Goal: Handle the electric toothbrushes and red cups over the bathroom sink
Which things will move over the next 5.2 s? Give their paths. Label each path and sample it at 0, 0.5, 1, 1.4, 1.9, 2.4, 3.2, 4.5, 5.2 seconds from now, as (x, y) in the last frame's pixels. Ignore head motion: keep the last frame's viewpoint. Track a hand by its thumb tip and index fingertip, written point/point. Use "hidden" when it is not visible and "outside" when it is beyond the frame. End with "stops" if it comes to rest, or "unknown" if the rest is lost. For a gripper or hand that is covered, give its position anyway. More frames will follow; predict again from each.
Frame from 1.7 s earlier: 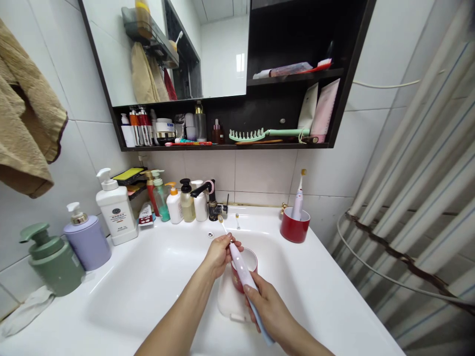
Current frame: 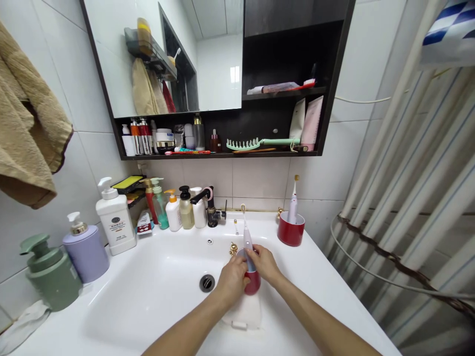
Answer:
plain pink and blue electric toothbrush: (249, 253) (262, 209) (262, 206) stops
pink and blue electric toothbrush with cartoon print: (292, 213) (292, 213) (292, 213) (292, 213) (292, 213) (297, 209) (266, 240) (257, 286) (250, 280)
red cup with gold ornament: (252, 279) (262, 229) (263, 225) stops
red cup with gold ornament: (291, 229) (291, 229) (291, 229) (291, 229) (290, 230) (288, 231) (259, 262) (255, 270) (255, 270)
white toothbrush head: (244, 216) (261, 182) (261, 180) stops
white toothbrush head: (296, 184) (296, 184) (296, 184) (296, 184) (296, 184) (296, 184) (250, 200) (230, 229) (225, 233)
left hand: (246, 278)/(252, 273) (261, 229)/(263, 226) (260, 226)/(263, 220) (255, 211)/(247, 196) (256, 204)/(258, 203) (250, 208)/(266, 235) (278, 232)/(271, 227) (238, 240)/(239, 242) (234, 243)/(236, 245)
right hand: (248, 245)/(245, 249) (260, 209)/(261, 208) (262, 206)/(263, 204) (273, 205)/(276, 193) (286, 206)/(277, 201) (291, 208)/(288, 222) (265, 271)/(267, 264) (258, 288)/(251, 290) (248, 292)/(246, 285)

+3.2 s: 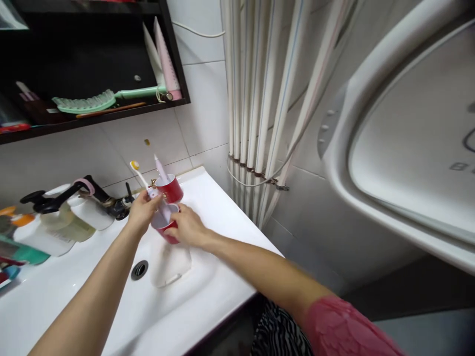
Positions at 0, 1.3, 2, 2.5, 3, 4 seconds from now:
pink and blue electric toothbrush with cartoon print: (161, 206) (161, 249) (155, 248) (156, 249) (159, 243) (160, 255)
white toothbrush head: (151, 203) (151, 203) (151, 203) (151, 203) (151, 203) (123, 221)
white toothbrush head: (139, 173) (125, 214) (128, 220) (124, 221) (140, 205) (146, 205)
left hand: (165, 194)/(161, 191) (129, 222)/(134, 222) (130, 226)/(133, 227) (126, 228)/(129, 227) (141, 212)/(137, 212) (126, 222)/(125, 225)
right hand: (165, 232)/(169, 224) (158, 251)/(155, 256) (151, 261)/(153, 255) (154, 260)/(153, 255) (156, 252)/(155, 246) (154, 259)/(155, 261)

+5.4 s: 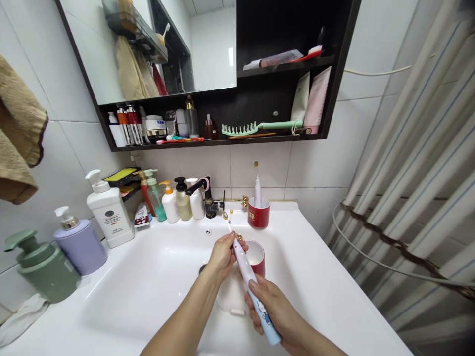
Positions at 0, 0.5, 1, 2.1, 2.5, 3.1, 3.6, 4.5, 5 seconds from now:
pink and blue electric toothbrush with cartoon print: (253, 287) (254, 291) (254, 235) (296, 202) stops
red cup with gold ornament: (255, 260) (255, 260) (254, 268) (296, 222) (293, 219) (293, 219) (293, 219) (293, 219) (289, 220)
white toothbrush head: (229, 223) (238, 223) (259, 191) (296, 171) stops
left hand: (236, 232)/(239, 238) (242, 231)/(246, 238) (248, 272)/(254, 266) (293, 221)/(297, 220) (279, 216)/(280, 203) (255, 218)/(228, 182) (222, 187)/(239, 216) (247, 260)/(244, 270) (249, 265)/(247, 273)
right hand: (249, 279)/(246, 288) (246, 274)/(242, 275) (250, 225)/(249, 225) (288, 199)/(286, 199) (299, 194)/(299, 188) (254, 216)/(261, 183) (259, 191)/(254, 219) (260, 224)/(261, 229) (292, 215)/(292, 212)

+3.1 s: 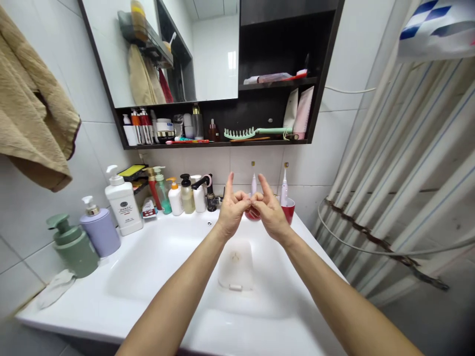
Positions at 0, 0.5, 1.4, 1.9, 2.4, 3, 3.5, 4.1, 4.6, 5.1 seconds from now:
pink and blue electric toothbrush with cartoon print: (284, 195) (284, 195) (284, 195) (284, 195) (282, 205) (243, 229) (224, 222) (240, 249) stops
red cup with gold ornament: (286, 211) (286, 211) (286, 211) (280, 212) (280, 223) (245, 245) (239, 246) stops
white toothbrush head: (286, 170) (286, 170) (286, 170) (286, 170) (280, 174) (238, 199) (205, 195) (217, 207) (213, 209) (216, 214)
left hand: (253, 201)/(232, 176) (227, 180)/(241, 202) (245, 243)/(243, 250) (246, 246)/(245, 253) (242, 230)/(242, 234) (242, 217)/(244, 217) (217, 208)/(218, 205) (223, 212)/(226, 213) (220, 212)/(221, 214) (216, 213)/(218, 214)
right hand: (252, 200)/(258, 177) (256, 184)/(252, 205) (256, 213)/(257, 217) (282, 206)/(283, 204) (281, 220)/(281, 222) (247, 243)/(244, 245) (243, 247)/(239, 245) (238, 252)/(238, 256) (238, 252)/(236, 251) (238, 252)/(238, 259)

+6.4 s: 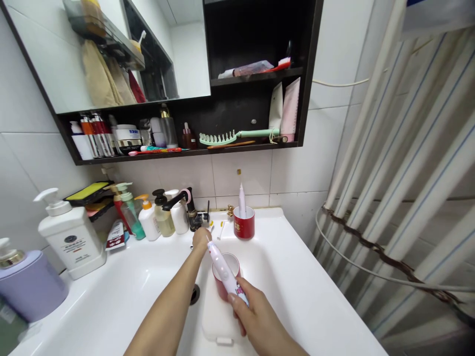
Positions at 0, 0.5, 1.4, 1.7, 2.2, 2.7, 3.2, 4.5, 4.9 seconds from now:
pink and blue electric toothbrush with cartoon print: (228, 280) (216, 310) (218, 309) (218, 306) (217, 312) (219, 302) (219, 309) (273, 227) (278, 210)
red cup with gold ornament: (228, 276) (228, 276) (228, 276) (228, 276) (228, 276) (228, 276) (228, 276) (279, 258) (283, 232)
white toothbrush head: (210, 227) (181, 247) (193, 238) (193, 237) (195, 236) (194, 236) (197, 235) (271, 185) (272, 179)
left hand: (212, 234)/(210, 236) (189, 244)/(186, 251) (202, 247)/(204, 251) (203, 247)/(204, 250) (203, 247)/(205, 251) (202, 246)/(206, 248) (204, 246)/(209, 248) (275, 261)/(278, 265) (279, 232)/(286, 231)
right hand: (230, 294)/(224, 288) (215, 313)/(219, 326) (216, 307)/(218, 318) (216, 310)/(218, 317) (215, 308)/(215, 319) (217, 310)/(215, 302) (217, 306)/(215, 308) (267, 223)/(267, 233) (274, 209)/(273, 210)

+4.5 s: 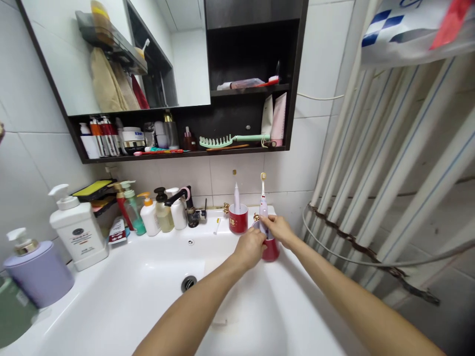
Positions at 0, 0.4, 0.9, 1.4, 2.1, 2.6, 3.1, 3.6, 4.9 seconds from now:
plain pink and blue electric toothbrush: (237, 202) (237, 202) (236, 205) (221, 247) (231, 294) (221, 280) (222, 291) (221, 292) (229, 271)
pink and blue electric toothbrush with cartoon print: (263, 220) (269, 206) (264, 207) stops
red cup with gold ornament: (238, 220) (238, 220) (239, 223) (224, 274) (219, 269) stops
red cup with gold ornament: (268, 246) (272, 225) (268, 224) stops
white toothbrush head: (235, 177) (235, 177) (235, 180) (217, 213) (207, 229) (197, 235) (194, 237) (194, 237) (228, 219)
left hand: (264, 247)/(266, 250) (269, 224)/(275, 224) (240, 225)/(241, 224) (222, 275)/(226, 272) (206, 239)/(211, 239) (202, 243)/(203, 243) (201, 244)/(200, 244) (200, 245)/(199, 243) (227, 225)/(226, 226)
right hand: (259, 216)/(259, 225) (265, 206)/(265, 206) (268, 200)/(269, 198) (218, 243)/(220, 242) (219, 266)/(217, 284) (218, 284)/(213, 277) (213, 284)/(209, 287) (213, 285)/(208, 287) (226, 272)/(221, 263)

